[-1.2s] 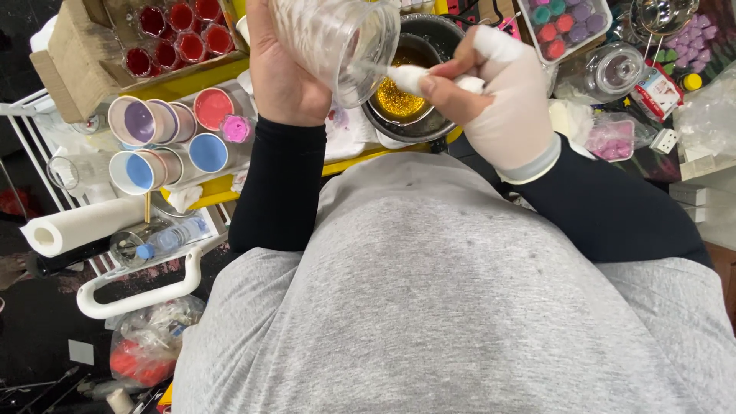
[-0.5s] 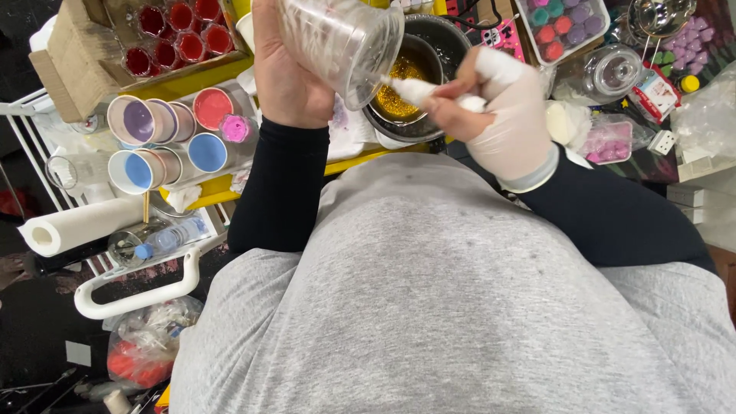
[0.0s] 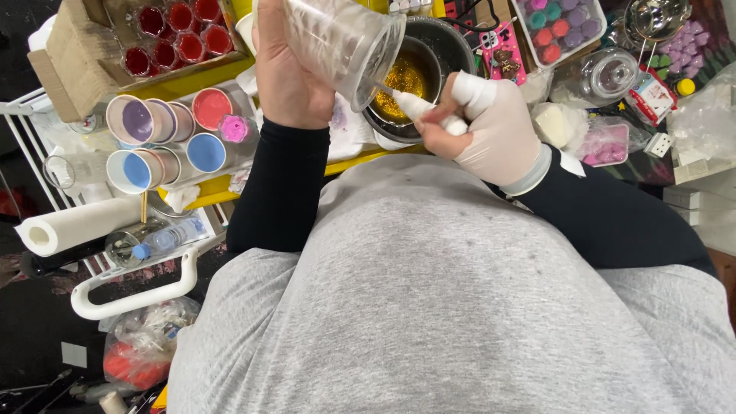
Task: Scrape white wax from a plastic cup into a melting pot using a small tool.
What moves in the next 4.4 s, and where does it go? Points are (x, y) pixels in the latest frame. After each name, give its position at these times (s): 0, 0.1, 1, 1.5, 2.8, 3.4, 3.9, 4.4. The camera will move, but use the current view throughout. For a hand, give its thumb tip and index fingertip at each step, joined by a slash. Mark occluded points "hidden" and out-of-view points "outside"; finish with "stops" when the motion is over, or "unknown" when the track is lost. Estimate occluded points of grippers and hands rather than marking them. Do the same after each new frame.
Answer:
clear plastic cup with white wax residue: (344, 44) (340, 44) (285, 42) (286, 49) (293, 46) (290, 49) (299, 50) (298, 47)
small metal spatula with white handle: (408, 103) (414, 97) (447, 98) (450, 80) (457, 104) (500, 88) (474, 84) (480, 110)
left hand: (264, 1)/outside (259, 2)/outside (197, 28)/outside (203, 35)/outside (205, 20)/outside (203, 21)/outside (216, 17)/outside (216, 17)/outside
right hand: (425, 130)/(442, 125) (433, 112)/(455, 113) (458, 105)/(459, 98) (465, 79)/(467, 72) (465, 123)/(468, 119) (526, 79)/(527, 75) (490, 101)/(487, 78) (508, 125)/(481, 120)

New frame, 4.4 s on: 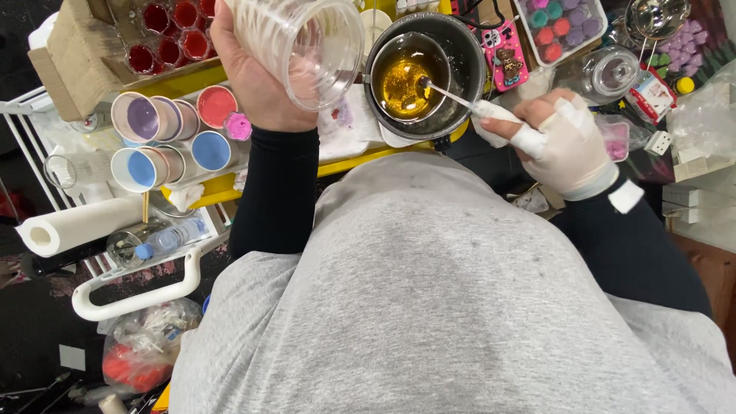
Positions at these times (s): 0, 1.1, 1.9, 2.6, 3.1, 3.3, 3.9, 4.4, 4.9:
clear plastic cup with white wax residue: (300, 43) (300, 49) (299, 50) (321, 37) (374, 47) (383, 52) (380, 45) (385, 49) (385, 49)
small metal spatula with white handle: (483, 109) (503, 71) (484, 87) (544, 88) (415, 83) (401, 50) (390, 64) (391, 50) (389, 52)
left hand: (216, 11)/outside (221, 23)/outside (216, 17)/outside (244, 6)/outside outside outside outside outside outside
right hand: (510, 125)/(484, 120) (529, 64)/(530, 62) (514, 106)/(512, 96) (561, 116)/(582, 97) (424, 119)/(419, 102) (429, 77)/(410, 68) (402, 88)/(402, 79) (410, 80)/(405, 72) (412, 76)/(402, 65)

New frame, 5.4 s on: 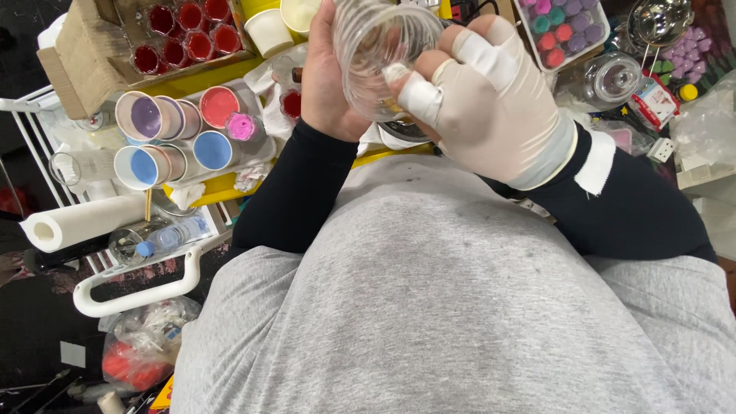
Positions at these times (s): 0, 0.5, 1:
small metal spatula with white handle: (394, 74) (402, 47) (389, 54)
left hand: (326, 2)/outside (325, 5)/outside (316, 11)/(364, 2)

